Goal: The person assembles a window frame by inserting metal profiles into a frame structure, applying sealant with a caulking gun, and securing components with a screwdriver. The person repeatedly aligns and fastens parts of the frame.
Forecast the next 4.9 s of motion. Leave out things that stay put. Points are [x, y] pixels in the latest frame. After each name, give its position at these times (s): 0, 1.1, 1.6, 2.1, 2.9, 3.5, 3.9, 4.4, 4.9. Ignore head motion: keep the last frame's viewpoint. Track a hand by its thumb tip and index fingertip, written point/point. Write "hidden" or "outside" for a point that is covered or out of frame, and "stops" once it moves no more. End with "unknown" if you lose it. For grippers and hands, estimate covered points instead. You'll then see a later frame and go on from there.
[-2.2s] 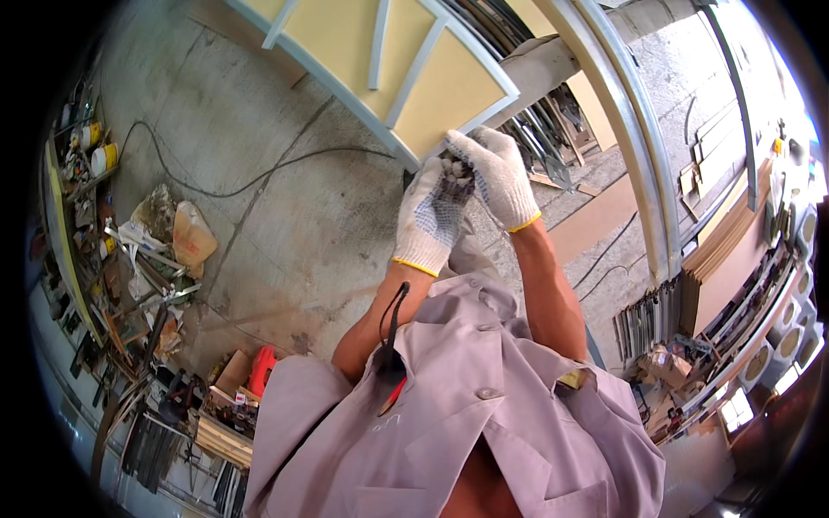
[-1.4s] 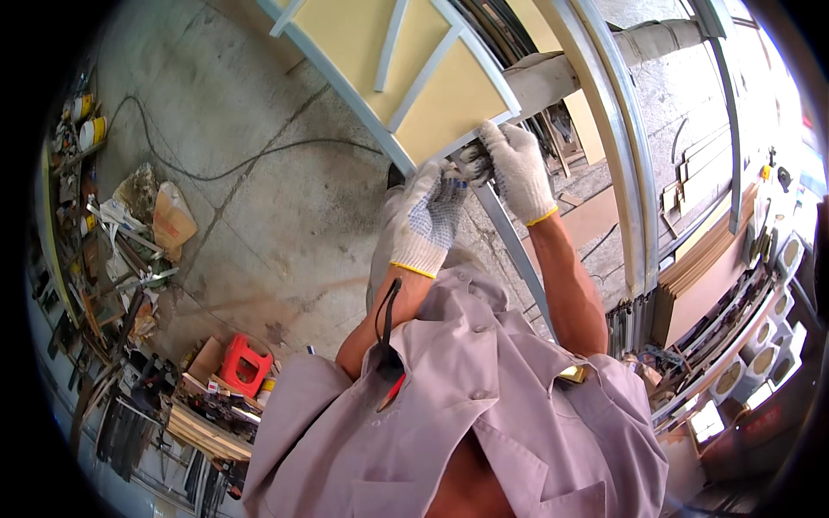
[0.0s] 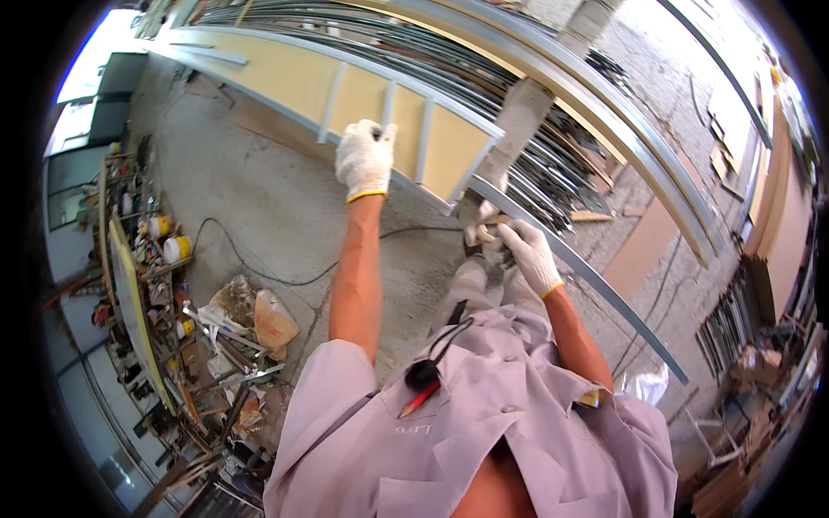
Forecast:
longer grey metal trim strip: [330, 104] [330, 104] [330, 104] [326, 101] [521, 215] [494, 184] [468, 157] [463, 157] [464, 146]
short grey metal trim strip: [389, 109] [415, 143] [373, 123] [373, 123] [373, 123] [373, 123] [373, 123] [373, 123] hidden
left hand: [393, 128]/[376, 133] [412, 176]/[408, 176] [394, 137]/[378, 133] [340, 139]/[326, 138] [494, 246]/[498, 237] [480, 223]/[461, 213] [462, 201]/[460, 197] [465, 190]/[461, 193] [467, 188]/[464, 189]
right hand: [504, 229]/[498, 239] [521, 202]/[503, 207] [579, 232]/[566, 235] [577, 234]/[567, 236] [535, 210]/[524, 214] [530, 189]/[514, 191] [505, 159]/[492, 160] [498, 149]/[480, 147] [501, 136]/[484, 136]

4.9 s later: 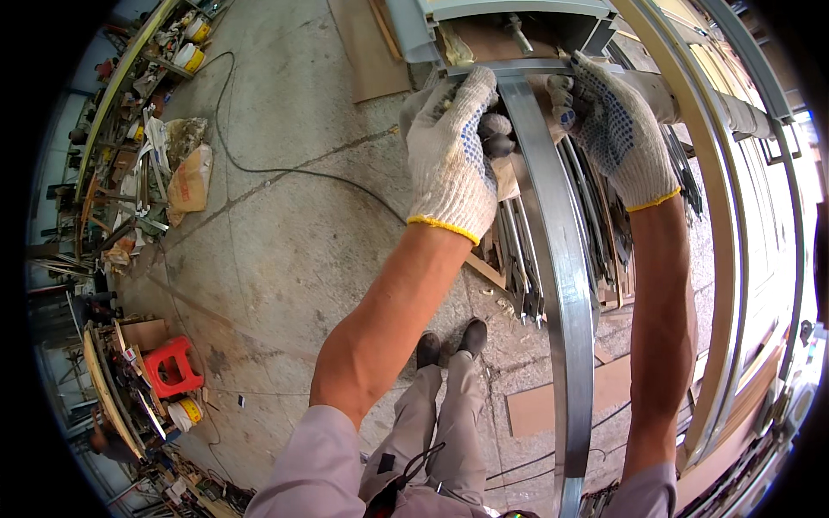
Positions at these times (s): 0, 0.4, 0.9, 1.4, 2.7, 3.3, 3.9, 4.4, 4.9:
left hand: [487, 77]/[479, 82] [486, 78]/[479, 80] [490, 75]/[477, 77] [491, 73]/[480, 81] [484, 81]/[469, 81] [479, 81]/[459, 78] [478, 77]/[465, 76] stops
right hand: [594, 76]/[566, 63] [590, 82]/[564, 65] [599, 77]/[568, 67] [602, 74]/[569, 63] [591, 71]/[562, 67] [586, 64]/[554, 60] [585, 56]/[557, 58] [554, 82]/[545, 67] [578, 69]/[554, 60]

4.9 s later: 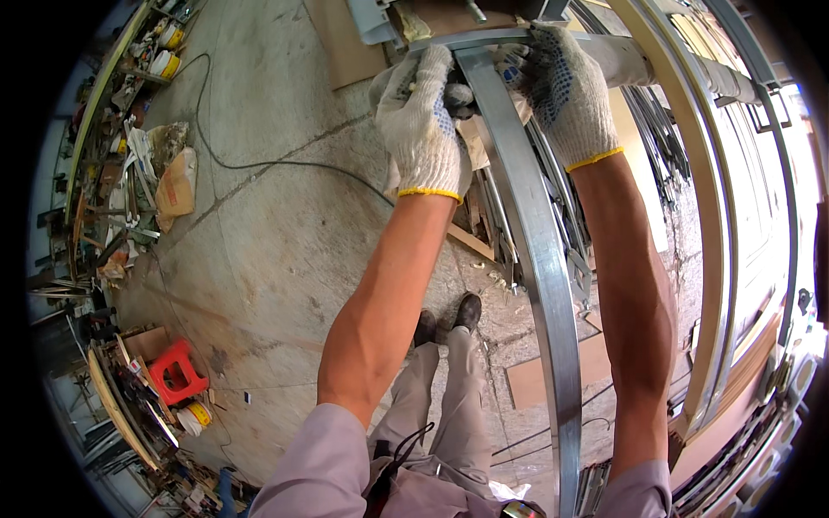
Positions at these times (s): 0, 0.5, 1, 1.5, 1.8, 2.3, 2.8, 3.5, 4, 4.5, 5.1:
longer grey metal trim strip: [486, 38] [481, 39] [479, 42] [488, 45] [478, 49] [459, 52] [485, 41] hidden outside outside outside
left hand: [441, 55]/[430, 53] [439, 57]/[418, 63] [436, 62]/[426, 65] [431, 66]/[427, 70] [411, 76]/[416, 80] [378, 74]/[401, 82] [376, 76]/[399, 82] outside outside outside [386, 8]/outside
right hand: [543, 36]/[519, 30] [543, 34]/[518, 31] [541, 36]/[517, 37] [539, 34]/[515, 42] [523, 27]/[497, 52] [511, 34]/[502, 77] [501, 36]/[478, 57] unknown

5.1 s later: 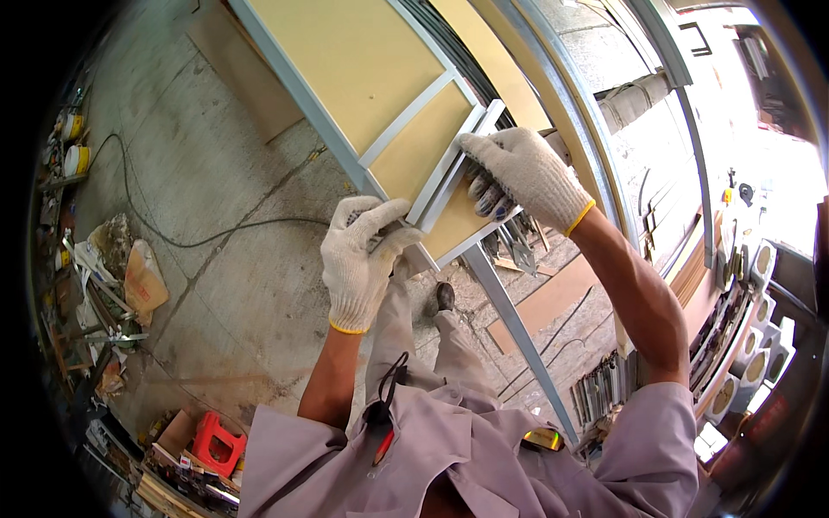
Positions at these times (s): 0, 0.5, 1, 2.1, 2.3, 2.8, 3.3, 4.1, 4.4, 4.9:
longer grey metal trim strip: [461, 166] [458, 163] [460, 164] [462, 165] [462, 167] [423, 153] stops
short grey metal trim strip: [405, 118] [405, 118] [404, 119] [440, 157] [440, 158] [433, 160] stops
short grey metal trim strip: [444, 163] [447, 165] [447, 165] [447, 165] [447, 165] [447, 165] [451, 178] [452, 234] [435, 204] [425, 194]
left hand: [417, 236]/[404, 206] [377, 209]/[349, 180] [376, 173]/[367, 141] [389, 226]/[401, 190] [393, 224]/[397, 186] [403, 225]/[381, 190] [387, 227]/[356, 195] [424, 276]/[412, 260] [404, 255]/[394, 243] [397, 242]/[383, 227]
right hand: [468, 141]/[477, 173] [468, 142]/[471, 174] [489, 156]/[485, 184] [471, 162]/[470, 185] [470, 160]/[467, 183] [513, 118]/[507, 112] [503, 121]/[503, 122] [513, 218]/[511, 204] [498, 203]/[489, 187] [487, 201]/[463, 207]

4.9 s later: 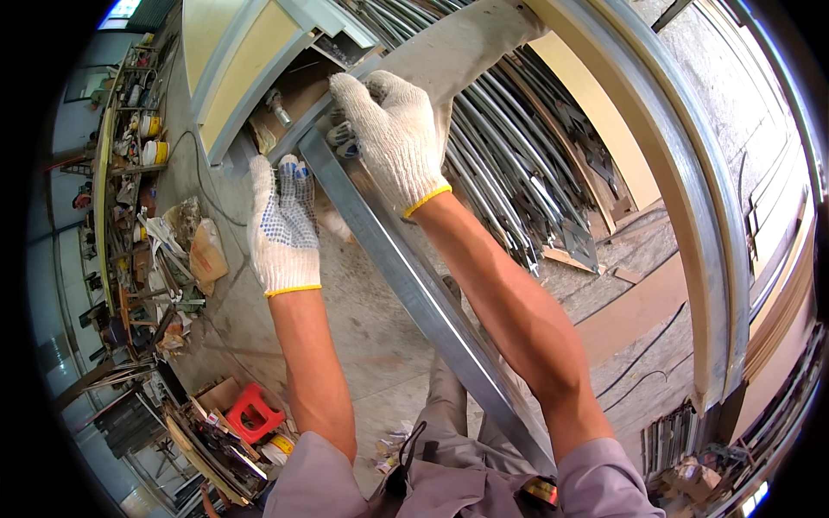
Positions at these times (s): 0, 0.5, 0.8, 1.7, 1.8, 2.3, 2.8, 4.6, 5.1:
longer grey metal trim strip: [227, 54] [227, 54] [227, 54] [227, 54] [227, 54] [227, 54] [227, 54] [247, 48] [252, 20]
short grey metal trim strip: [215, 54] [215, 54] [215, 54] [215, 54] [215, 54] [215, 54] [215, 54] [216, 42] [203, 22]
short grey metal trim strip: [317, 110] [310, 110] [308, 107] [322, 94] [329, 83] [314, 110] [334, 104] [487, 217] [509, 337]
left hand: [255, 162]/[270, 155] [244, 161]/[270, 150] [246, 166]/[270, 150] [346, 225]/[346, 209] [328, 213]/[331, 193] [286, 132]/[294, 136] [282, 144]/[295, 158] [238, 61]/[232, 64] [244, 36]/[235, 30]
right hand: [343, 81]/[344, 109] [340, 80]/[345, 108] [342, 79]/[347, 104] [385, 47]/[367, 49] [392, 39]/[372, 39] [380, 51]/[367, 51] [341, 76]/[346, 89] [532, 172]/[510, 175] [585, 319]/[554, 303]

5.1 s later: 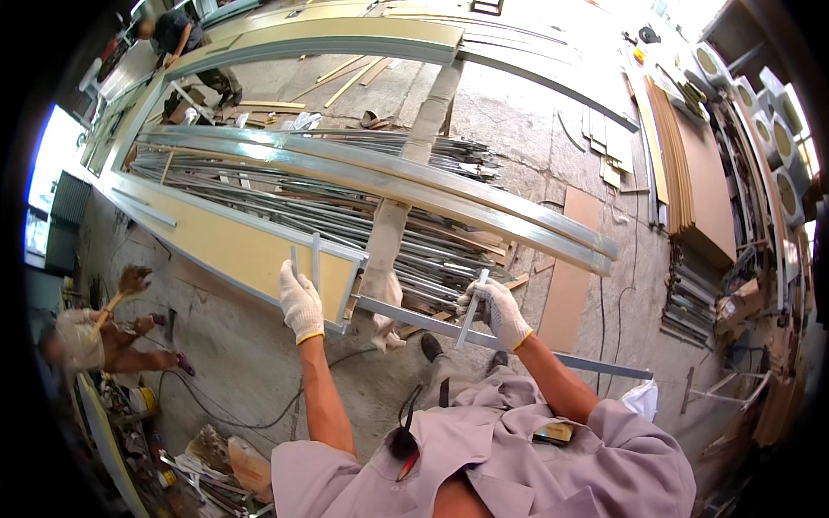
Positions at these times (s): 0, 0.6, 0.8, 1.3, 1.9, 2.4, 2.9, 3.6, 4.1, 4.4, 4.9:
longer grey metal trim strip: [316, 263] [484, 309] [607, 333] [650, 330] [702, 250] [664, 163] [553, 62] [379, 35] [475, 23] [466, 47] [462, 49]
short grey metal trim strip: [294, 268] [460, 310] [594, 331] [640, 332] [694, 260] [647, 205] [567, 120] [451, 56] [419, 34] stops
short grey metal trim strip: [471, 308] [660, 349] [699, 354] [698, 309] [708, 251] [670, 155] [564, 50] [385, 25] [405, 17] stops
left hand: [304, 271]/[294, 269] [471, 307]/[461, 301] [595, 332]/[590, 327] [646, 331]/[642, 330] [697, 254]/[694, 253] [645, 201]/[641, 195] [567, 119]/[559, 113] [459, 53]/[450, 58] [422, 33]/[414, 28] [455, 60]/[449, 64] [459, 60]/[457, 63]
right hand: [479, 286]/[472, 289] [670, 334]/[661, 330] [706, 341]/[701, 337] [696, 300]/[689, 302] [701, 244]/[695, 247] [658, 148]/[654, 155] [543, 52]/[541, 61] [377, 36]/[375, 38] [468, 17]/[462, 27] [467, 43]/[466, 51] [463, 43]/[464, 53]

